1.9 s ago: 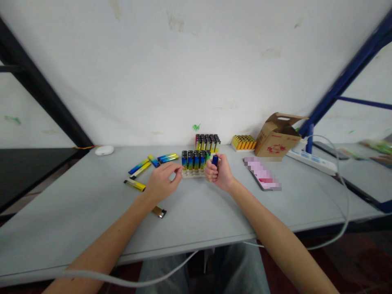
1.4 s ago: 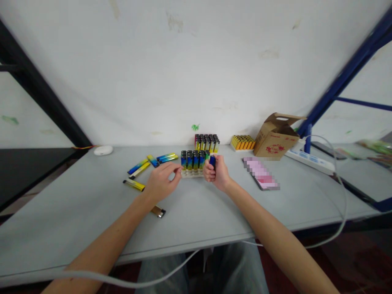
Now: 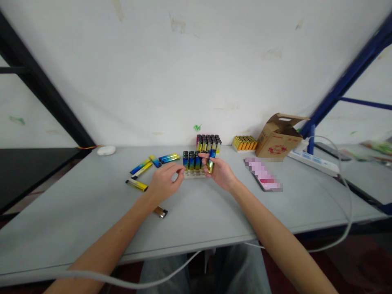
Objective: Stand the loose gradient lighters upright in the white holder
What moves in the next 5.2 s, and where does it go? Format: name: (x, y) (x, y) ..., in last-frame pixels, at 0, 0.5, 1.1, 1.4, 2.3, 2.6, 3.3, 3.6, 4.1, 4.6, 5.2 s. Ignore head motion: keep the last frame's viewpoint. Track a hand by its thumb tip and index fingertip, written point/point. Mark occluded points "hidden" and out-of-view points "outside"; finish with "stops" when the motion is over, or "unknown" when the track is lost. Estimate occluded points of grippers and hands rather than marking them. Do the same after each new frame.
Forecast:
blue-yellow gradient lighter: (211, 160) (216, 153) (213, 159) (211, 161) (210, 160) (210, 160) (210, 160) (210, 160) (210, 160) hidden hidden
blue-yellow gradient lighter: (170, 158) (170, 158) (170, 158) (170, 158) (170, 158) (172, 159) (171, 163) (171, 163) (170, 160) (193, 176) (207, 165)
left hand: (182, 171)/(185, 172) (182, 170)/(185, 172) (182, 170)/(185, 172) (182, 170)/(185, 171) (171, 168)/(165, 156) (171, 170)/(171, 158) (167, 167)/(168, 162) (167, 161)/(167, 163) (165, 155)/(160, 147) (187, 171)/(184, 160) (175, 163)/(180, 163)
right hand: (209, 159)/(203, 156) (213, 152)/(208, 151) (210, 161)/(209, 158) (210, 163)/(209, 161) (208, 163)/(212, 151) (208, 161)/(212, 151) (211, 159)/(214, 146) (213, 157)/(216, 143) (214, 158)/(211, 154) (187, 184)/(191, 186) (206, 171)/(205, 171)

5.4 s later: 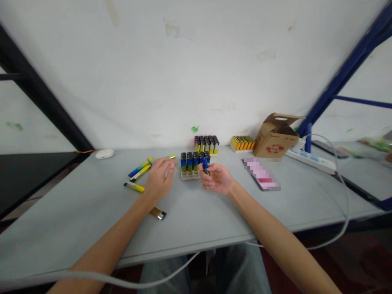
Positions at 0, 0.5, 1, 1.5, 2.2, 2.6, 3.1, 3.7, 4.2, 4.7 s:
blue-yellow gradient lighter: (205, 167) (211, 165) (212, 164) (211, 164) (207, 166) (206, 167) (205, 168) (201, 170) (195, 169) (190, 167)
left hand: (172, 165)/(178, 167) (171, 164)/(176, 167) (178, 172)/(176, 170) (182, 177)/(185, 173) (185, 177)/(187, 173) (185, 176)/(187, 174) (183, 177)/(185, 172) (183, 175)/(184, 174) (182, 178)/(182, 173) (183, 180)/(183, 173)
right hand: (204, 169)/(201, 169) (212, 151)/(213, 170) (212, 155)/(214, 169) (211, 154)/(213, 169) (205, 158)/(209, 172) (204, 161)/(206, 172) (203, 161)/(205, 172) (198, 163)/(194, 168) (193, 170)/(189, 166) (190, 171)/(191, 161)

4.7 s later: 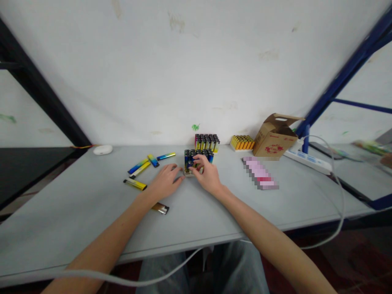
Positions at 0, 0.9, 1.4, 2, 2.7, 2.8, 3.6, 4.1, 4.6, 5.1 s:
blue-yellow gradient lighter: (166, 156) (166, 156) (166, 156) (176, 166) (175, 165) (173, 164) (199, 167) (216, 157) (215, 159) (202, 162)
left hand: (183, 177)/(183, 171) (172, 165)/(171, 160) (167, 167)/(164, 159) (171, 171)/(178, 167) (170, 168)/(175, 165) (170, 166)/(174, 162) (192, 176)/(193, 182) (186, 172)/(187, 178) (186, 173)/(183, 183) (190, 176)/(190, 175)
right hand: (190, 168)/(191, 159) (203, 162)/(203, 150) (210, 156)/(211, 150) (211, 156)/(212, 148) (212, 157)/(209, 151) (211, 159)/(206, 156) (197, 164)/(192, 166) (219, 146)/(215, 163) (217, 149)/(214, 165) (204, 161)/(200, 157)

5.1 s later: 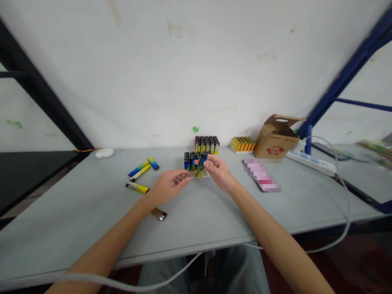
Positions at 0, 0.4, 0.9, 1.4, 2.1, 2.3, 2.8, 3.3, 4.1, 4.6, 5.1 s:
blue-yellow gradient lighter: (201, 165) (191, 170) (173, 163) (169, 166) (173, 172) (170, 171) (172, 172) (170, 170) (178, 166) (187, 171) (190, 173)
left hand: (190, 179)/(190, 178) (195, 179)/(193, 179) (180, 167)/(181, 165) (166, 156)/(177, 166) (174, 160)/(173, 177) (173, 160)/(171, 177) (174, 162)/(173, 178) (172, 160)/(172, 176) (182, 166)/(184, 165) (191, 176)/(194, 172) (195, 181)/(196, 182)
right hand: (204, 163)/(200, 160) (198, 167)/(195, 162) (221, 153)/(218, 153) unknown

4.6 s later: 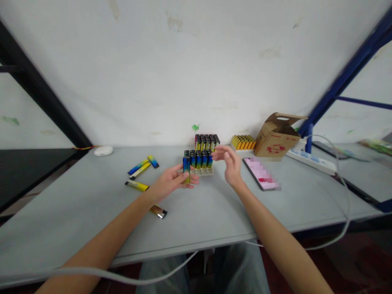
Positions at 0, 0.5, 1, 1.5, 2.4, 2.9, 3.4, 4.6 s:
blue-yellow gradient lighter: (187, 169) (190, 171) (195, 164) (197, 165) (193, 164) stops
blue-yellow gradient lighter: (153, 162) (153, 162) (153, 162) (152, 160) (170, 170) (165, 161) (166, 162) (169, 167)
left hand: (192, 174)/(194, 170) (196, 179)/(196, 180) (183, 169)/(184, 169) (165, 171)/(163, 168) (168, 172)/(172, 168) (171, 163)/(169, 160) (167, 165)/(169, 165) (168, 155)/(171, 171)
right hand: (226, 151)/(214, 149) (194, 171)/(193, 165) (199, 164)/(201, 158) (198, 168)/(197, 162) (216, 154)/(215, 148) (216, 158)/(215, 163) stops

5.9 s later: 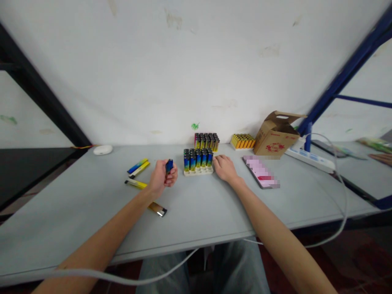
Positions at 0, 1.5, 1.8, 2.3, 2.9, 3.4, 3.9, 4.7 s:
blue-yellow gradient lighter: (169, 167) (185, 169) (188, 171) (195, 164) (200, 162) (203, 161) (199, 162) (199, 162)
blue-yellow gradient lighter: (137, 166) (137, 166) (137, 166) (137, 166) (137, 166) (137, 166) (149, 168) (166, 171)
yellow-silver gradient lighter: (140, 169) (140, 169) (140, 169) (140, 169) (140, 169) (140, 169) (145, 164) (168, 162)
left hand: (170, 161)/(170, 172) (191, 170)/(191, 168) (194, 174)/(196, 175) (192, 171)/(193, 172) (177, 172)/(181, 172) (170, 166)/(171, 167) (145, 167)/(145, 166) (166, 162)/(172, 158)
right hand: (214, 158)/(213, 163) (202, 164)/(198, 161) (194, 168)/(192, 163) (199, 160)/(200, 155) (201, 162)/(200, 159) (202, 162)/(199, 158) (206, 160)/(204, 152) (208, 158)/(207, 153)

